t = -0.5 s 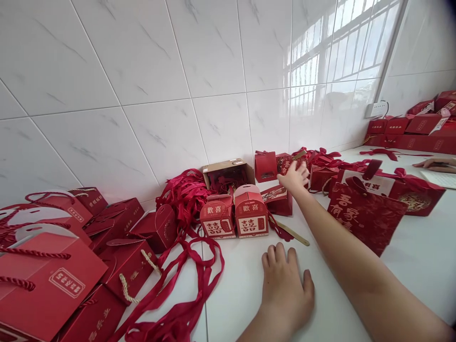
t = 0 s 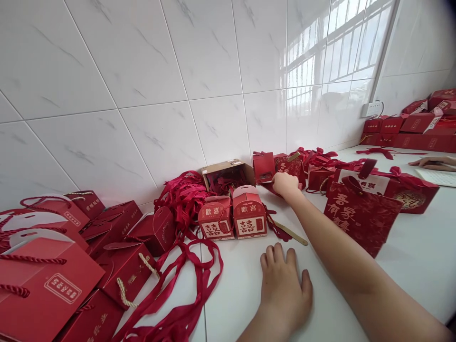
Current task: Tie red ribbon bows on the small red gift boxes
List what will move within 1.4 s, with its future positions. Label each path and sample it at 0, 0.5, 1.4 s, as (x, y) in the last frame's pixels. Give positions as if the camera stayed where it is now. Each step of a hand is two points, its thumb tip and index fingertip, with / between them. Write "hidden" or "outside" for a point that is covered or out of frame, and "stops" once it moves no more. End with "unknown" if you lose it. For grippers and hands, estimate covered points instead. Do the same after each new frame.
dark red tapered gift box: (273, 185) (279, 178) (278, 175)
right hand: (276, 187)/(273, 186) (292, 176)/(293, 170) (275, 190)/(290, 182)

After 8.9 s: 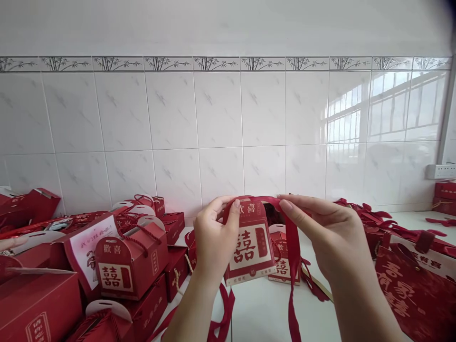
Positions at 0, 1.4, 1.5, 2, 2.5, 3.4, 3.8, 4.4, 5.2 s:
long red satin ribbon: (291, 242) (269, 217) (273, 219) (283, 248) (296, 286) (287, 237) (287, 235) (307, 266) (317, 271)
small red double-happiness gift box: (247, 242) (252, 268) (249, 270) (237, 238) (245, 246) (244, 228) (253, 230) (262, 231) (264, 231)
left hand: (241, 201)/(240, 200) (258, 220)/(269, 214) (259, 220)/(272, 216) (235, 202)/(240, 202) (230, 216)/(236, 211) (235, 240)/(249, 233) (247, 250)/(261, 243) (260, 253)/(280, 254) (275, 256)/(299, 256)
right hand: (281, 205)/(281, 198) (273, 218)/(263, 196) (274, 219)/(260, 201) unknown

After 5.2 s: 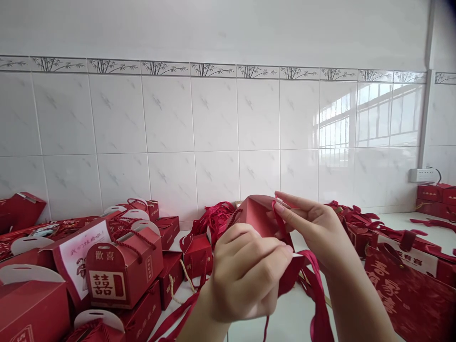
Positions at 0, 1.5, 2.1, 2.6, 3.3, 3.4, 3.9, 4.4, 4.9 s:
long red satin ribbon: (310, 271) (255, 238) (268, 232) (275, 237) (276, 235) (274, 239) (272, 247) (267, 238) (269, 240)
small red double-happiness gift box: (260, 233) (239, 288) (249, 277) (256, 275) (245, 279) (246, 279) (246, 280) (245, 281) (249, 285)
left hand: (270, 257)/(292, 256) (229, 279)/(212, 283) (235, 273)/(228, 260) (247, 265)/(235, 270) (216, 266)/(220, 260) (216, 257)/(218, 257) (218, 220)/(220, 219) (214, 204)/(215, 203) (216, 203)/(209, 195)
right hand: (276, 205)/(274, 192) (280, 198)/(280, 204) (313, 188)/(308, 190) (325, 185)/(322, 191) (327, 205)/(327, 202) (333, 206)/(332, 203) (303, 192)/(303, 193) (304, 188)/(302, 195) (308, 185)/(307, 193)

